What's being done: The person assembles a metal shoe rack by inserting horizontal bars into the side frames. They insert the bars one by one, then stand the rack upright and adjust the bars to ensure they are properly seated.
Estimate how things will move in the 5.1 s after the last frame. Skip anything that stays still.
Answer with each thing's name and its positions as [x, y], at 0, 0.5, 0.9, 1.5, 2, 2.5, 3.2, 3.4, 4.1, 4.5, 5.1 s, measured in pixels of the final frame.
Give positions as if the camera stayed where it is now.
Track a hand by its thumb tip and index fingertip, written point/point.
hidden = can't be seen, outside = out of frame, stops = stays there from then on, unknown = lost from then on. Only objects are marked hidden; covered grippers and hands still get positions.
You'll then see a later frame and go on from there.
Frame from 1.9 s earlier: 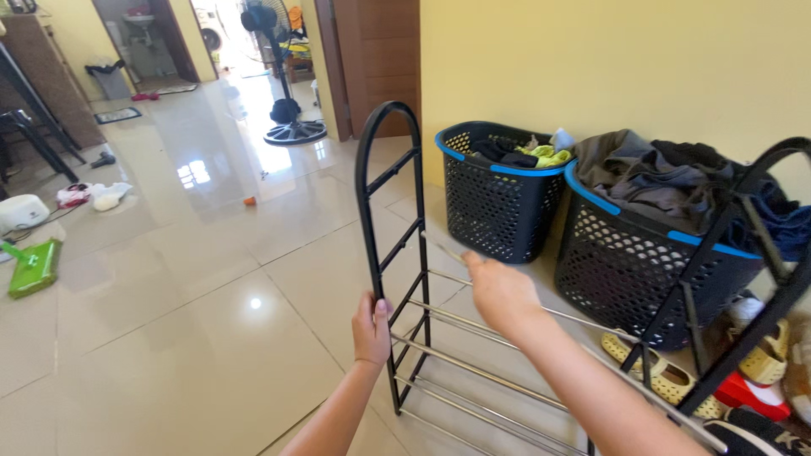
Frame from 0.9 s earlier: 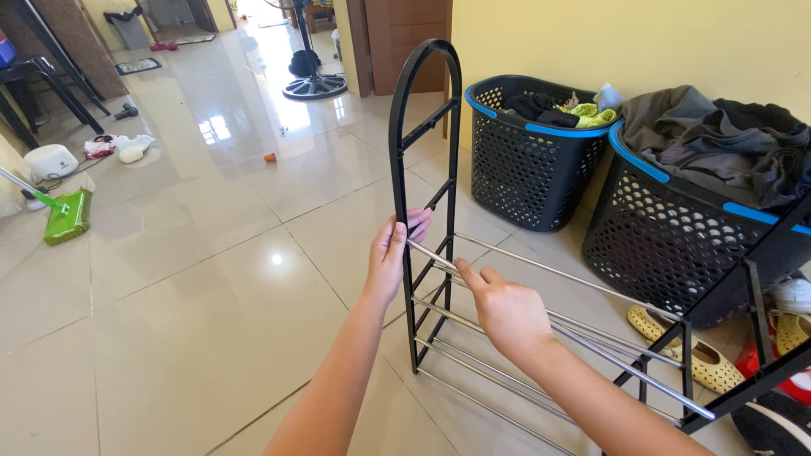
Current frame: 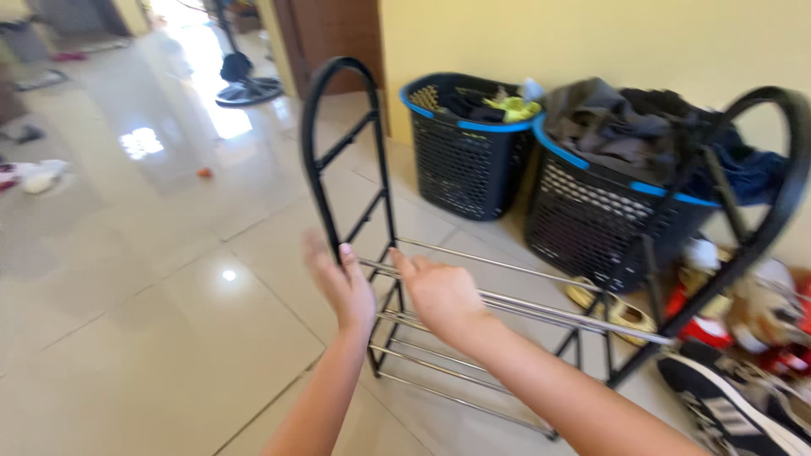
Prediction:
black metal shoe rack: [501, 285] [473, 283] [473, 283] [458, 283] [466, 283] [459, 290] [460, 290] stops
silver metal rod: [501, 298] [467, 290] [470, 290] [455, 294] [455, 301] [452, 300] [446, 298] stops
left hand: [343, 245]/[311, 232] [506, 275]/[491, 244] [585, 332]/[582, 302] [564, 322]/[567, 318] [557, 329]/[568, 323] [559, 331]/[565, 326] [560, 328]/[569, 321] [562, 331]/[569, 325] [572, 336]/[575, 329] [573, 336]/[576, 329] [576, 340]/[586, 334]
right hand: [420, 291]/[395, 251] [551, 282]/[557, 267] [677, 292]/[723, 284] [624, 330]/[624, 315] [627, 353]/[627, 335] [622, 354]/[621, 338] [616, 355]/[612, 332] [616, 357]/[611, 337] [617, 356]/[617, 339] [620, 355]/[618, 337] [611, 357]/[607, 332]

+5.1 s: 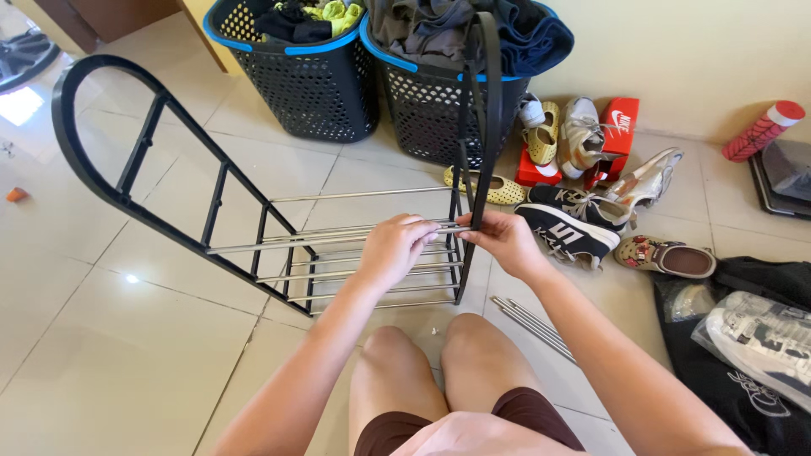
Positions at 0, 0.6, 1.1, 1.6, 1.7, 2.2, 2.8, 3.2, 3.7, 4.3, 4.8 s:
bundle of silver metal rods: [542, 332] [542, 332] [581, 348] [575, 356] [577, 363] [604, 308] [394, 256] [236, 220] [55, 202] [173, 235] [211, 211]
silver metal rod: hidden hidden hidden hidden hidden hidden hidden [249, 176] [331, 131] [321, 151] [345, 180]
left hand: [430, 237]/[436, 229] [461, 256]/[463, 252] [499, 322]/[508, 306] [497, 311]/[504, 301] [497, 311]/[504, 300] [526, 320]/[532, 305] [439, 274]/[453, 270] [270, 212]/[282, 212] [39, 155]/[52, 172] [187, 202]/[190, 206] [235, 198]/[236, 194]
right hand: [463, 237]/[458, 219] [575, 323]/[577, 317] [599, 367]/[595, 350] [582, 376]/[585, 369] [581, 377]/[585, 369] [596, 356]/[607, 358] [467, 310]/[456, 276] [335, 246]/[345, 251] [358, 149]/[369, 151] [325, 160]/[311, 149] [337, 182]/[345, 181]

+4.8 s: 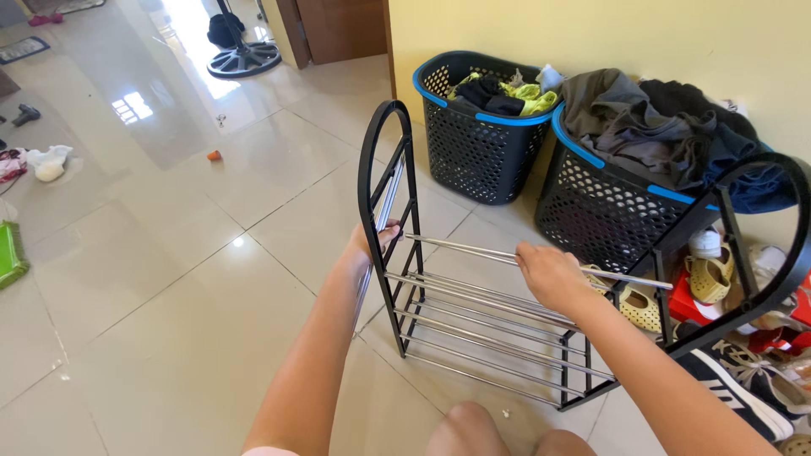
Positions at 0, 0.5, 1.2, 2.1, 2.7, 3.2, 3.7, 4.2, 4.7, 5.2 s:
black metal shoe rack: [504, 291] [504, 292] [515, 301] [531, 300] [500, 293] [505, 298] [507, 296] [503, 295] [507, 298] [511, 301]
bundle of silver metal rods: [378, 234] [381, 235] [380, 230] [477, 228] [568, 249] [569, 259] stops
silver metal rod: [526, 258] [526, 259] [527, 266] [538, 252] [511, 255] [509, 262] stops
left hand: [398, 228]/[398, 224] [399, 229]/[399, 225] [398, 237]/[396, 230] [489, 237]/[475, 234] [598, 275]/[575, 271] [588, 287]/[581, 279] [593, 285]/[585, 278] stops
right hand: [517, 257]/[522, 258] [515, 258]/[520, 260] [517, 268]/[518, 265] [600, 328]/[606, 324] [670, 289]/[640, 298] [647, 288]/[649, 296] [667, 284]/[647, 299] [643, 289]/[642, 298] [663, 283]/[637, 297] [651, 285]/[652, 307]

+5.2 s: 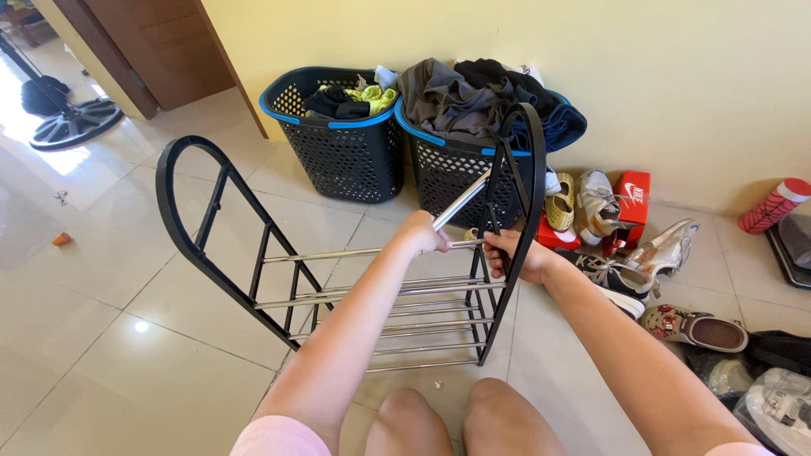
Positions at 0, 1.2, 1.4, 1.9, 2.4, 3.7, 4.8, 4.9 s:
black metal shoe rack: [380, 284] [379, 283] [379, 284] [376, 296] [376, 296] [398, 275] [411, 281] [413, 281]
bundle of silver metal rods: [424, 234] [424, 234] [425, 236] [369, 226] [373, 200] [251, 252] [275, 244] [277, 243]
left hand: [449, 249]/[444, 244] [447, 250]/[445, 243] [449, 248]/[443, 242] [373, 177]/[378, 183] [357, 159]/[368, 158] [285, 227]/[273, 216] [293, 231]/[287, 224] [294, 231]/[287, 224]
right hand: [484, 232]/[491, 248] [483, 234]/[492, 250] [484, 237]/[491, 252] [515, 207]/[524, 216] [391, 224]/[389, 232] [381, 200]/[391, 203] [377, 215]/[394, 220] [376, 216]/[391, 220]

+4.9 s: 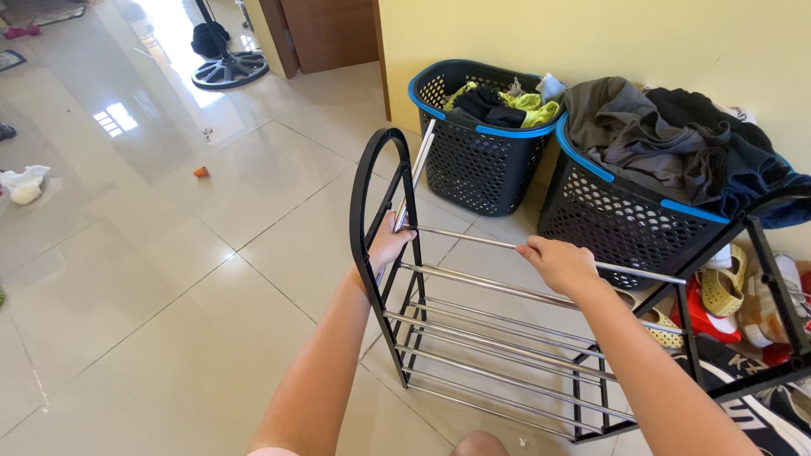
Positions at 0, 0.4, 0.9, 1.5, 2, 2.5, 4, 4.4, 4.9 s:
black metal shoe rack: [526, 327] [525, 329] [525, 326] [547, 367] [547, 367] [493, 323] [508, 321] stops
bundle of silver metal rods: [393, 241] [394, 241] [399, 237] [238, 195] [516, 207] [571, 245] [588, 267] stops
silver metal rod: [545, 252] [539, 251] [540, 252] [546, 254] [537, 252] [516, 246] [524, 256] stops
left hand: [414, 233]/[408, 224] [415, 235]/[408, 224] [419, 234]/[413, 226] [266, 151]/[254, 149] [550, 205]/[547, 194] [606, 263]/[595, 253] [619, 280]/[616, 275] stops
right hand: [518, 249]/[530, 257] [518, 247]/[529, 254] [515, 249]/[529, 255] [566, 229]/[571, 224] outside [662, 295]/[666, 275] [677, 289]/[655, 278] [678, 287]/[663, 283] [657, 288]/[656, 283]

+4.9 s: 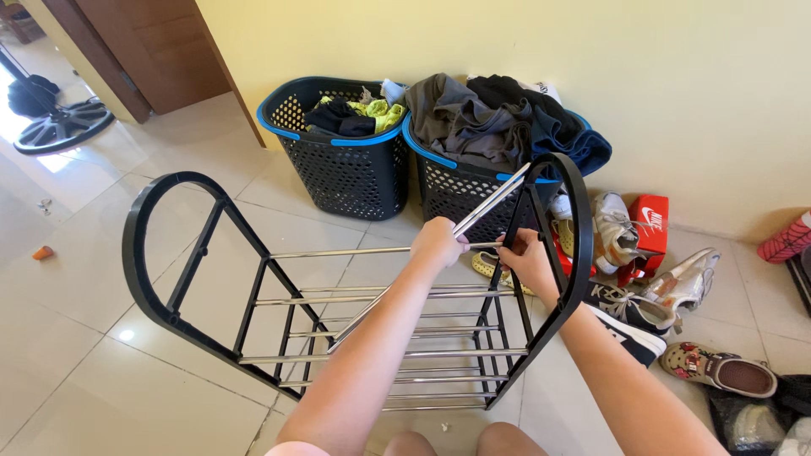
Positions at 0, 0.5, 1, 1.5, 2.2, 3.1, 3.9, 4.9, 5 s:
black metal shoe rack: [384, 317] [383, 320] [383, 323] [355, 370] [355, 370] [382, 320] [372, 327] [383, 330] [383, 330]
bundle of silver metal rods: [440, 246] [441, 249] [437, 251] [319, 125] [259, 130] [187, 234] [189, 228] [129, 232] [41, 228]
silver metal rod: hidden hidden hidden hidden [287, 176] [376, 200] [374, 213] [373, 188] [374, 191]
left hand: [467, 248]/[463, 248] [468, 251]/[464, 249] [465, 254]/[459, 252] [322, 92]/[323, 110] [229, 73]/[243, 70] [230, 206]/[225, 198] [215, 220]/[214, 193] [142, 193]/[150, 202] [69, 193]/[70, 198]
right hand: [498, 249]/[498, 245] [504, 243]/[498, 242] [498, 247]/[489, 245] [575, 160]/[569, 140] [288, 182]/[291, 199] [378, 204]/[387, 209] [370, 214]/[384, 215] [365, 196]/[369, 182] [377, 197]/[371, 178]

